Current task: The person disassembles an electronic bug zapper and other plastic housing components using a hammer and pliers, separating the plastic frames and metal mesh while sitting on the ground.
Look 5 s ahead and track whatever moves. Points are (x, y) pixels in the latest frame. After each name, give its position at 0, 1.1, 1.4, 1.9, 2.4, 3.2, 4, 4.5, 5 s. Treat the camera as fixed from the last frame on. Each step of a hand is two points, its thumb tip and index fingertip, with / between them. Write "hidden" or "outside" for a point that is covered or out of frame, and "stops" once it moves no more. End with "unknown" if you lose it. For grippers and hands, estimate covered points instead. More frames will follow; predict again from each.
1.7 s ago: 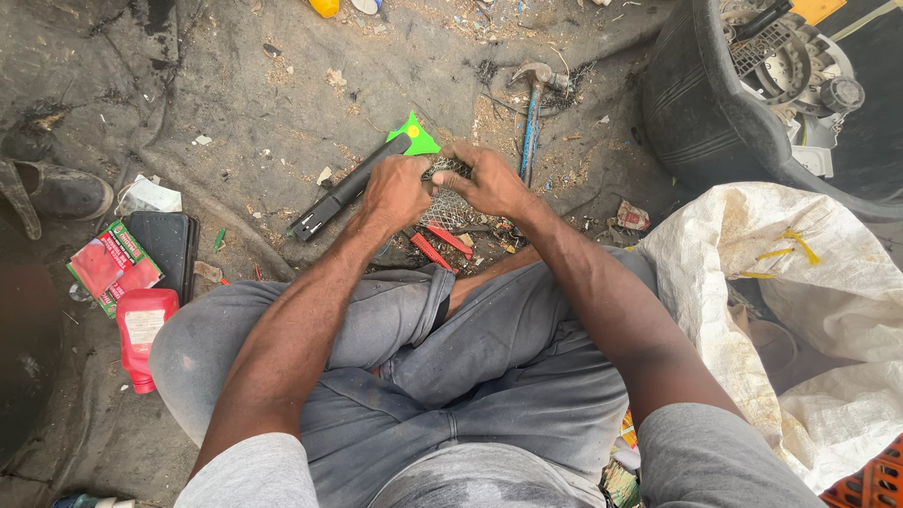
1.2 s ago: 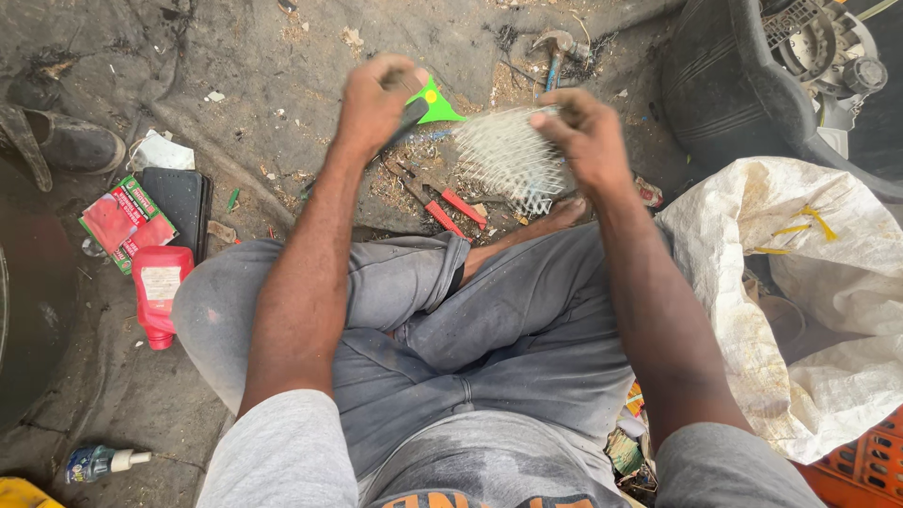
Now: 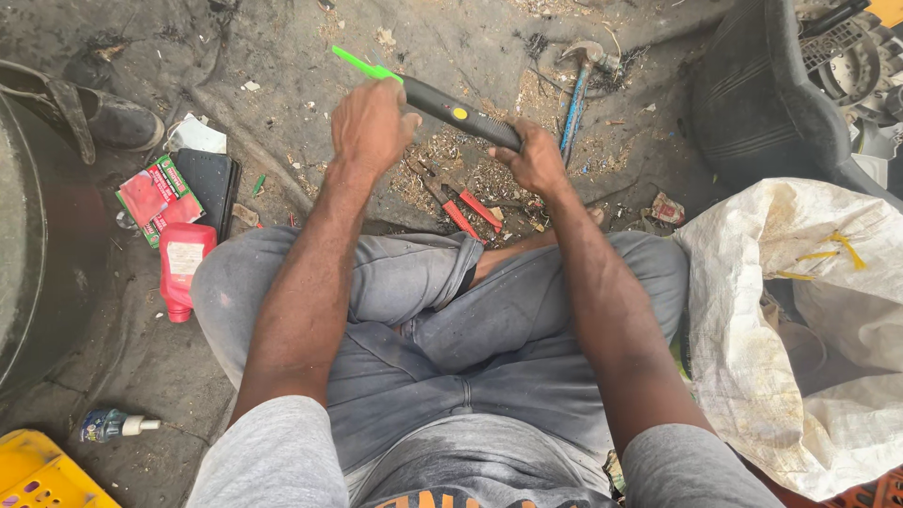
black and green bug zapper handle: (437, 104) (407, 90) (404, 85) (403, 92) (398, 88) (394, 94) (390, 89) (392, 88) (380, 87)
blue-handled claw hammer: (574, 106) (562, 86) (475, 88) (472, 84) (513, 48) (510, 44) (554, 80) (517, 25) (460, 78)
left hand: (415, 133)/(402, 118) (385, 133)/(384, 134) (387, 134)/(382, 135) (392, 139)/(392, 139) (393, 139)/(388, 137) (392, 132)/(391, 130) (393, 133)/(390, 129) (394, 131)/(387, 128) (382, 139)/(374, 134)
right hand: (487, 156)/(502, 126) (545, 126)/(547, 132) (484, 140)/(499, 140) (496, 121)/(508, 118) (511, 111)/(523, 108) (504, 130)/(513, 119) (519, 120)/(527, 104) (517, 125)/(524, 123) (482, 139)/(491, 150)

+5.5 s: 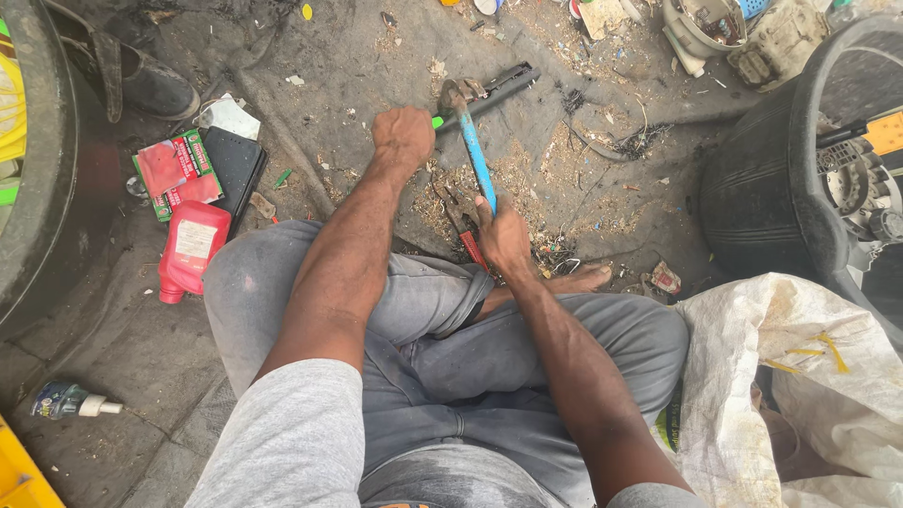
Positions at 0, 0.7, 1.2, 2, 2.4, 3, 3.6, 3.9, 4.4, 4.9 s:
black and green bug zapper handle: (468, 106) (466, 103) (465, 122) (480, 120) (490, 110) (491, 105) (523, 159) (510, 163) (471, 175) (468, 180)
blue-handled claw hammer: (477, 158) (529, 115) (513, 134) (489, 181) (487, 172) (544, 173) (520, 212) stops
left hand: (425, 129)/(417, 136) (425, 135)/(423, 138) (424, 132)/(422, 137) (429, 129)/(429, 132) (422, 132)/(416, 134) (432, 131)/(428, 139) (478, 182)/(432, 160) (524, 145)/(504, 130) (450, 73)/(446, 92) (424, 65)/(434, 103)
right hand: (479, 198)/(491, 206) (516, 181)/(521, 190) (496, 184)/(506, 193) (488, 210)/(489, 231) (496, 216)/(513, 224) (532, 175)/(521, 193) (557, 149)/(557, 150) (491, 166)/(497, 162) (467, 169)/(471, 169) (510, 167)/(525, 145)

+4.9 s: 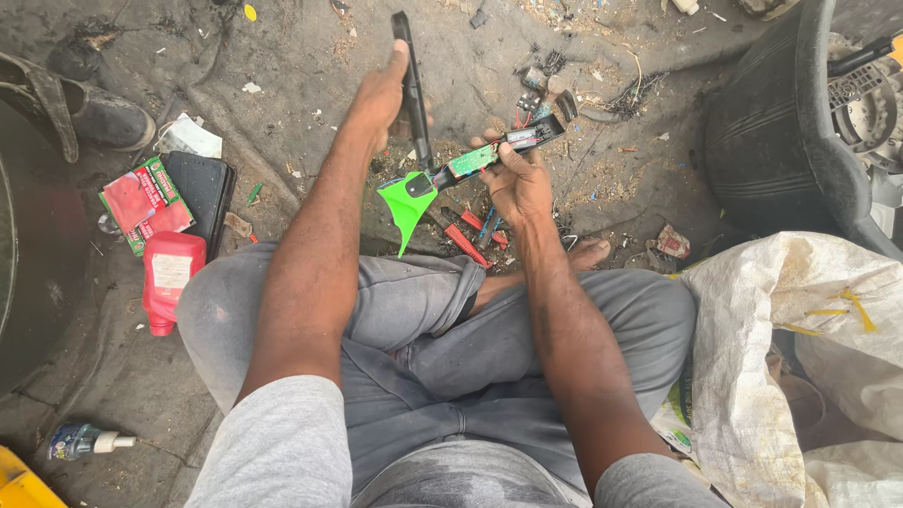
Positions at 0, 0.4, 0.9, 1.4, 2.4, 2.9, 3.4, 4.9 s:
black and green bug zapper handle: (459, 167) (471, 149) (481, 139) (486, 130) (443, 114) (436, 101) (437, 103) (428, 94)
blue-handled claw hammer: (508, 190) (508, 190) (508, 190) (508, 190) (529, 150) (533, 111) (489, 121) (483, 127)
left hand: (396, 53)/(413, 91) (470, 172)/(472, 161) (461, 172)/(457, 149) (472, 145)/(460, 139) (436, 135)/(422, 138) (406, 106)/(400, 121) (397, 111)/(391, 111) (407, 132)/(401, 132)
right hand: (500, 148)/(513, 122) (519, 148)/(548, 118) (522, 131)/(538, 132) (496, 145)/(498, 142) (499, 175)/(523, 166) (513, 157)/(520, 148) (485, 176)/(508, 148) (486, 184)/(498, 146)

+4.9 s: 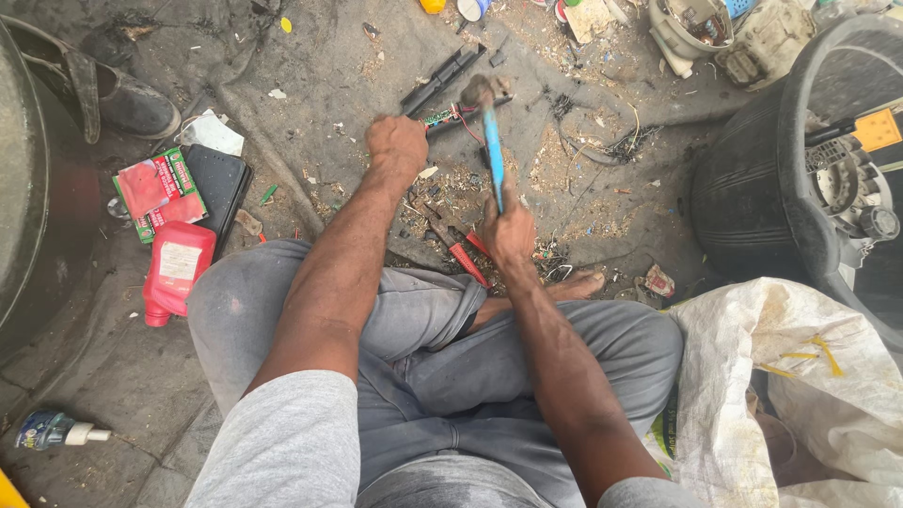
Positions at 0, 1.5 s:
black and green bug zapper handle: (440, 116) (484, 167)
blue-handled claw hammer: (494, 152) (507, 236)
left hand: (417, 149)/(410, 149) (453, 163)/(471, 132)
right hand: (489, 206)/(504, 171) (493, 182)/(509, 138)

